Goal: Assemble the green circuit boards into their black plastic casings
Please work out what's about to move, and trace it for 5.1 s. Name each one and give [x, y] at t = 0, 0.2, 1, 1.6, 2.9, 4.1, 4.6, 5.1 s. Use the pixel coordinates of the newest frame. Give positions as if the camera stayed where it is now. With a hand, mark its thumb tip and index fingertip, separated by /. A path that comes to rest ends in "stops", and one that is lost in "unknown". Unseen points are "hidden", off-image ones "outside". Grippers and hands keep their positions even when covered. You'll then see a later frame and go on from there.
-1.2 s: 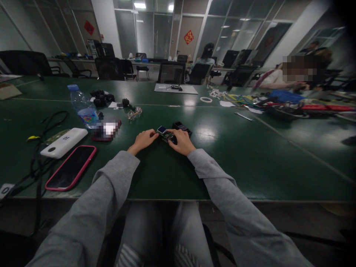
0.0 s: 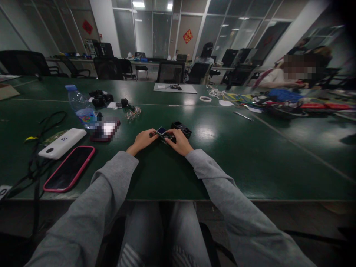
black plastic casing: [182, 129] [182, 129] [182, 129] [177, 129] [177, 129] [208, 132] [244, 143] [324, 166]
right hand: [166, 139]/[166, 133] [167, 139]/[166, 130] [166, 140]/[164, 127] [174, 130]/[176, 116] [179, 128]/[181, 127] [209, 135]/[215, 129] unknown

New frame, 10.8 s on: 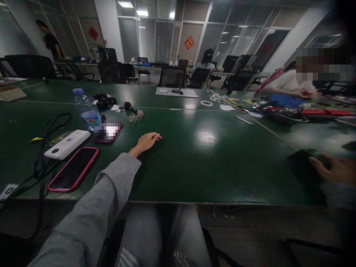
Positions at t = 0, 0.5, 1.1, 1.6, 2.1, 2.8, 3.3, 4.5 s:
green circuit board with small screen: hidden hidden [218, 133] [165, 136] [165, 135] [164, 135] [164, 135] [163, 139]
black plastic casing: hidden hidden [215, 136] [163, 138] [164, 136] stops
left hand: [159, 134]/[160, 138] [159, 134]/[161, 138] [158, 133]/[160, 135] [157, 132]/[156, 129] stops

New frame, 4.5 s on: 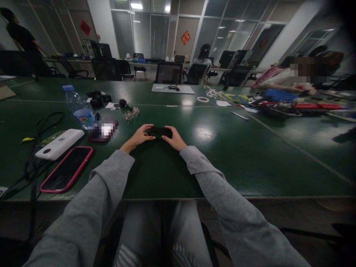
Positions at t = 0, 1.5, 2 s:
right hand: [163, 137]/[164, 127] [162, 137]/[165, 130] [172, 125]/[171, 126]

